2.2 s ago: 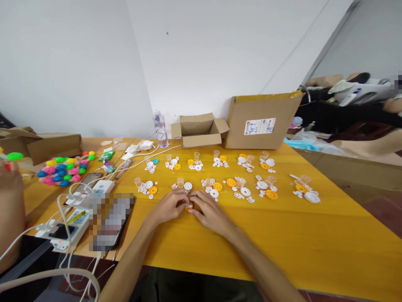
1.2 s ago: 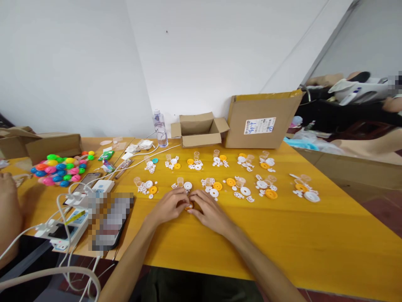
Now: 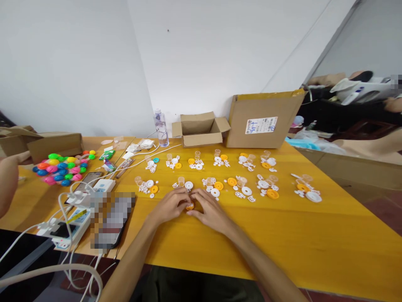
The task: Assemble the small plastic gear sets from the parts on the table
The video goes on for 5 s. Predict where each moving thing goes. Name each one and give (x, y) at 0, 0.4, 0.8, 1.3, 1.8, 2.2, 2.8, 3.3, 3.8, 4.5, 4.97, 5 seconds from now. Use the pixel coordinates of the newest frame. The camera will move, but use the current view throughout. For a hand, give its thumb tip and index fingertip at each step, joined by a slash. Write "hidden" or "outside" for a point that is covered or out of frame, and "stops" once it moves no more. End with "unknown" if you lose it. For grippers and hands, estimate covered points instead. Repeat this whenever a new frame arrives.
left hand: (189, 203)/(191, 209) (189, 202)/(191, 209) (189, 202)/(191, 209) (189, 203)/(191, 208) (189, 202)/(191, 207) (189, 202)/(191, 207) (190, 202)/(191, 207) (169, 191)/(171, 194) (172, 193)/(175, 199) (171, 193)/(173, 198) (168, 190)/(171, 193) (167, 190)/(170, 194)

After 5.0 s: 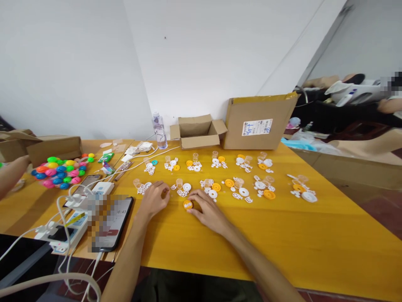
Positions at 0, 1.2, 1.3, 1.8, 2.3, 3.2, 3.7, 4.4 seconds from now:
left hand: (166, 192)/(169, 196) (184, 201)/(185, 206) (185, 202)/(186, 207) stops

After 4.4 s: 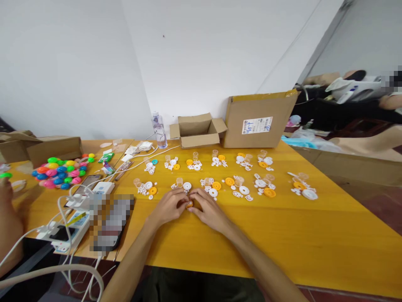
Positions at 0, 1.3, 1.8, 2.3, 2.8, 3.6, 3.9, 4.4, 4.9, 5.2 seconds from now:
large white gear disc: (187, 185) (187, 185) (187, 185) (187, 185) (187, 188) (181, 185) (183, 191) (186, 192) (187, 194) (187, 195)
left hand: (187, 202)/(188, 207) (187, 203)/(187, 208) (188, 203)/(188, 207) (176, 191)/(185, 186) (180, 192)/(186, 193) (179, 181)/(179, 189) (184, 184)/(180, 194) (188, 191)/(184, 196) (187, 193)/(184, 196) (188, 196)/(185, 198)

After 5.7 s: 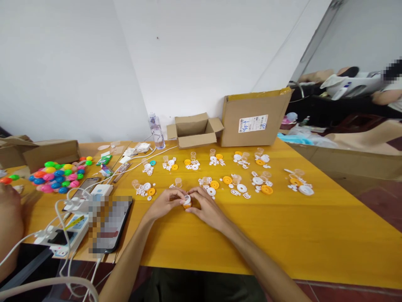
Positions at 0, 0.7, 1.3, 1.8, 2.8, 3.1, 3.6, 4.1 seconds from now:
left hand: (188, 202)/(185, 205) (190, 205)/(188, 205) (189, 205)/(189, 206) (189, 205)/(190, 205) (186, 205)/(189, 204) (187, 205)/(189, 205) (186, 207)/(189, 202) (188, 208)/(188, 197)

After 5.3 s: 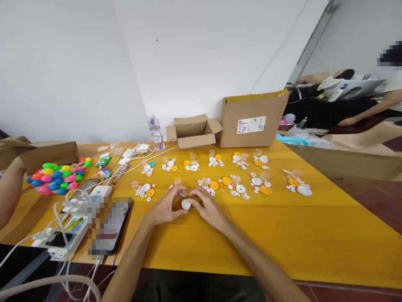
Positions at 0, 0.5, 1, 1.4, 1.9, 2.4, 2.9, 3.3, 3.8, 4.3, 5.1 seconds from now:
left hand: (185, 212)/(186, 192) (171, 193)/(176, 192) (174, 193)/(177, 193) (176, 193)/(178, 196) (177, 194)/(179, 196) (179, 195)/(182, 191) (181, 195)/(184, 200) (183, 191)/(183, 197) (188, 194)/(187, 199) (187, 195)/(188, 194) (187, 195)/(189, 194)
right hand: (189, 200)/(187, 199) (193, 200)/(180, 195) (194, 199)/(184, 198) (195, 198)/(190, 203) (193, 196)/(191, 199) stops

